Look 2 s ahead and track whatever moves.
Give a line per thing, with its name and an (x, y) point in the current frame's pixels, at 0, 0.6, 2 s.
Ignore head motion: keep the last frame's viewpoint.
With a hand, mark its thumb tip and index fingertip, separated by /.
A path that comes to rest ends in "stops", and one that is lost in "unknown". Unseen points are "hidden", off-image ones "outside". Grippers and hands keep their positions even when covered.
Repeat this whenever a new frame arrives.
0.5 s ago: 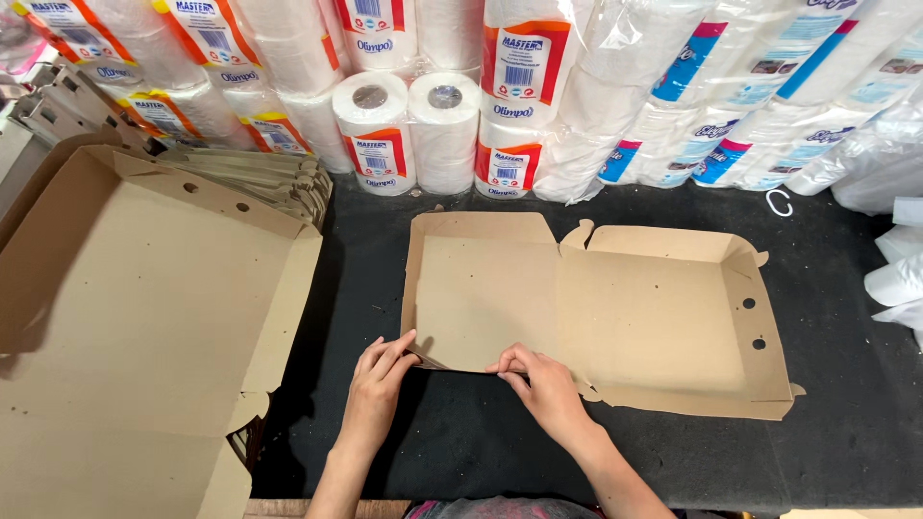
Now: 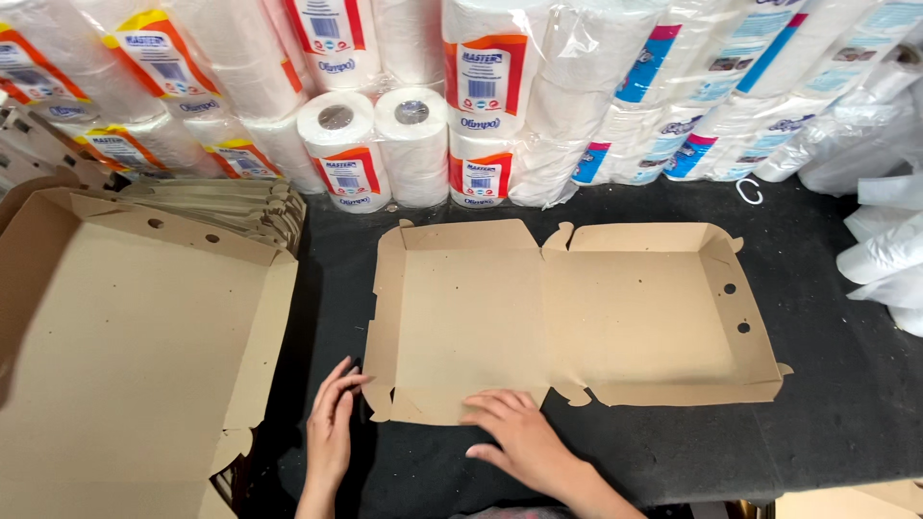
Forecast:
brown cardboard pizza box blank: (560, 320) (566, 322) outside
left hand: (347, 391)/(369, 381) (384, 354)/(381, 328) outside
right hand: (465, 454)/(461, 423) (666, 409)/(680, 392) (249, 494)/(233, 445)

